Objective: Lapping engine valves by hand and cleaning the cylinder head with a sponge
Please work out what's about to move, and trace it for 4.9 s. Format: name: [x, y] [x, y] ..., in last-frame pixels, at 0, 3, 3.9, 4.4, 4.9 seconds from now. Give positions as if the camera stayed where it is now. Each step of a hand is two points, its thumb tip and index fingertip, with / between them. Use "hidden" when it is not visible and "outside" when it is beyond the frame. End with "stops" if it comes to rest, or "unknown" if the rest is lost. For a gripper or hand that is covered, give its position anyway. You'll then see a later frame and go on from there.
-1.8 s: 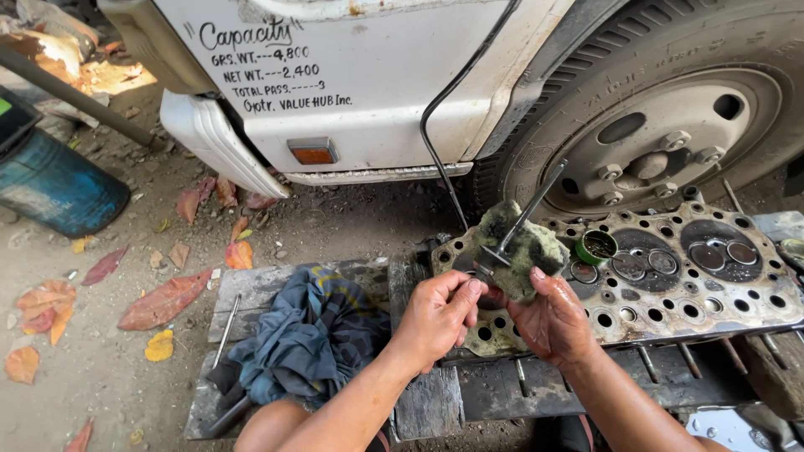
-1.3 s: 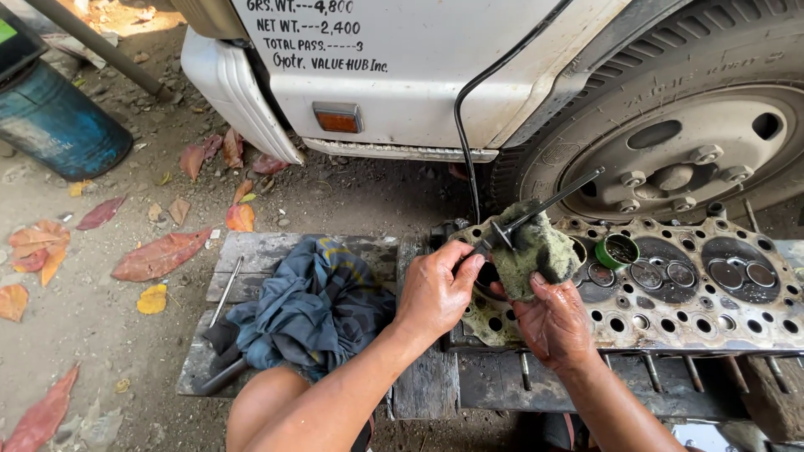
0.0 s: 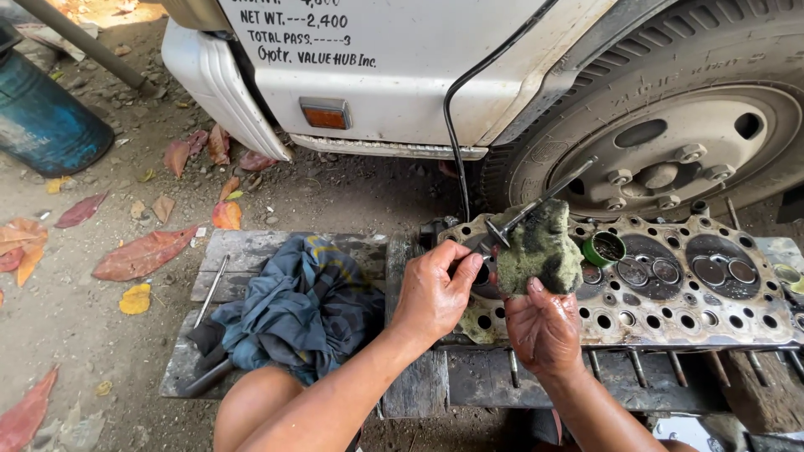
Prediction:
engine valve on black lapping stick: [506, 230] [406, 218] [391, 210] [373, 194] [232, 171]
dirty green sponge: [540, 249] outside outside outside outside
left hand: [479, 262]/[472, 271] [403, 260]/[429, 267] [390, 226]/[410, 220] [371, 210]/[391, 215] [223, 202]/[249, 205]
right hand: [532, 287]/[532, 250] outside outside outside [449, 316]/[429, 231]

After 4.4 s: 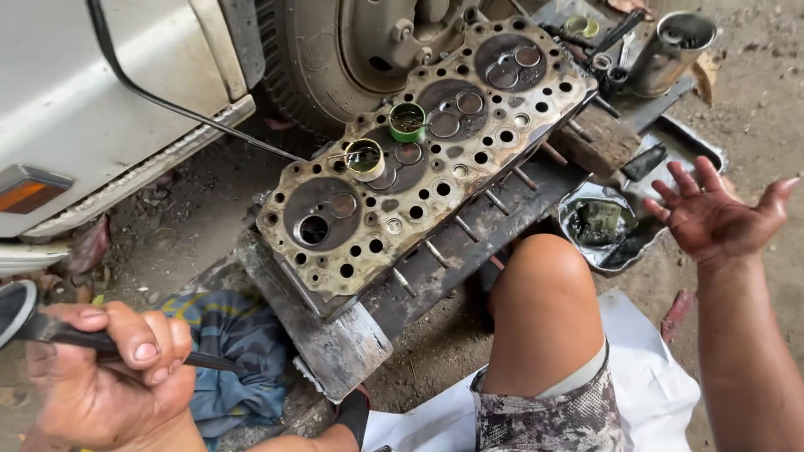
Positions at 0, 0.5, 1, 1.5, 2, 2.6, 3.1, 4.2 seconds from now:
engine valve on black lapping stick: [31, 324] outside outside outside outside outside [42, 280] [402, 33]
blue-grey rag: [232, 358] [232, 358] [255, 355] [271, 315] [261, 331] [177, 379] stops
left hand: [61, 333]/[83, 324] outside outside outside outside outside [68, 327]/[88, 326] [328, 141]/[319, 124]
right hand: [789, 183]/[704, 162] [271, 338]/[156, 297] [217, 329]/[214, 340] [236, 339]/[239, 320] [228, 339]/[235, 334] [166, 373]/[143, 350] [69, 343]/[43, 325] [412, 47]/[383, 52]

